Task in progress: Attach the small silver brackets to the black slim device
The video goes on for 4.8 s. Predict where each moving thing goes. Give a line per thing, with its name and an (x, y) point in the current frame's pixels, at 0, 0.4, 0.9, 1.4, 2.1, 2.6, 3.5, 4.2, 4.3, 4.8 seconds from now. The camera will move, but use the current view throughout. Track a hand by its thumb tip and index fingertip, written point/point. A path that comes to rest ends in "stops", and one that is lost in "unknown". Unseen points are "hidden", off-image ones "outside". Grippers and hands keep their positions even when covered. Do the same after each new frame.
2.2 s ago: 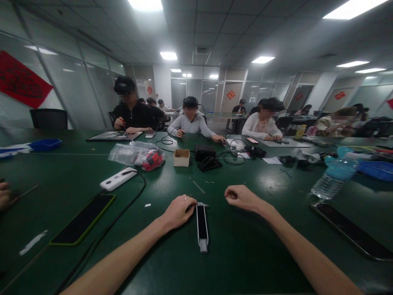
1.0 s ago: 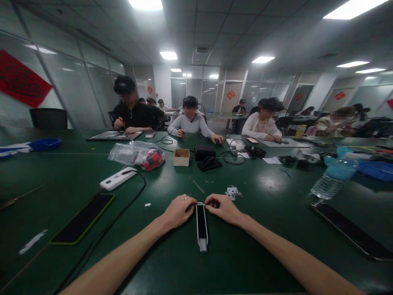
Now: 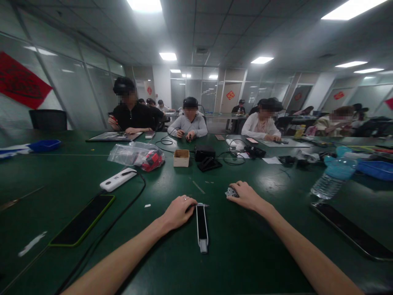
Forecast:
small silver bracket: (232, 192) (230, 194) (230, 194) (230, 194) (246, 189) hidden hidden (250, 192) stops
right hand: (228, 197)/(230, 186) (230, 197)/(232, 190) (233, 192)/(231, 193) (235, 194)/(231, 191) (251, 186)/(247, 185) (244, 188)/(242, 188) (240, 198)/(239, 200) (211, 207)/(210, 206) stops

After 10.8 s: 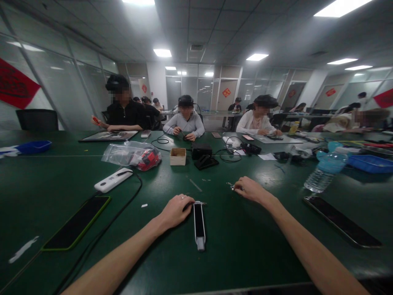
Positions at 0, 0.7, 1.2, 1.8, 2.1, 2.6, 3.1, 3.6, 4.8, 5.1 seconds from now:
right hand: (236, 190)/(235, 191) (235, 189)/(236, 192) (220, 194)/(219, 195) (208, 203)/(206, 202) (208, 205)/(206, 203) (208, 206)/(205, 204) (207, 206)/(205, 204) (204, 207)/(203, 204) stops

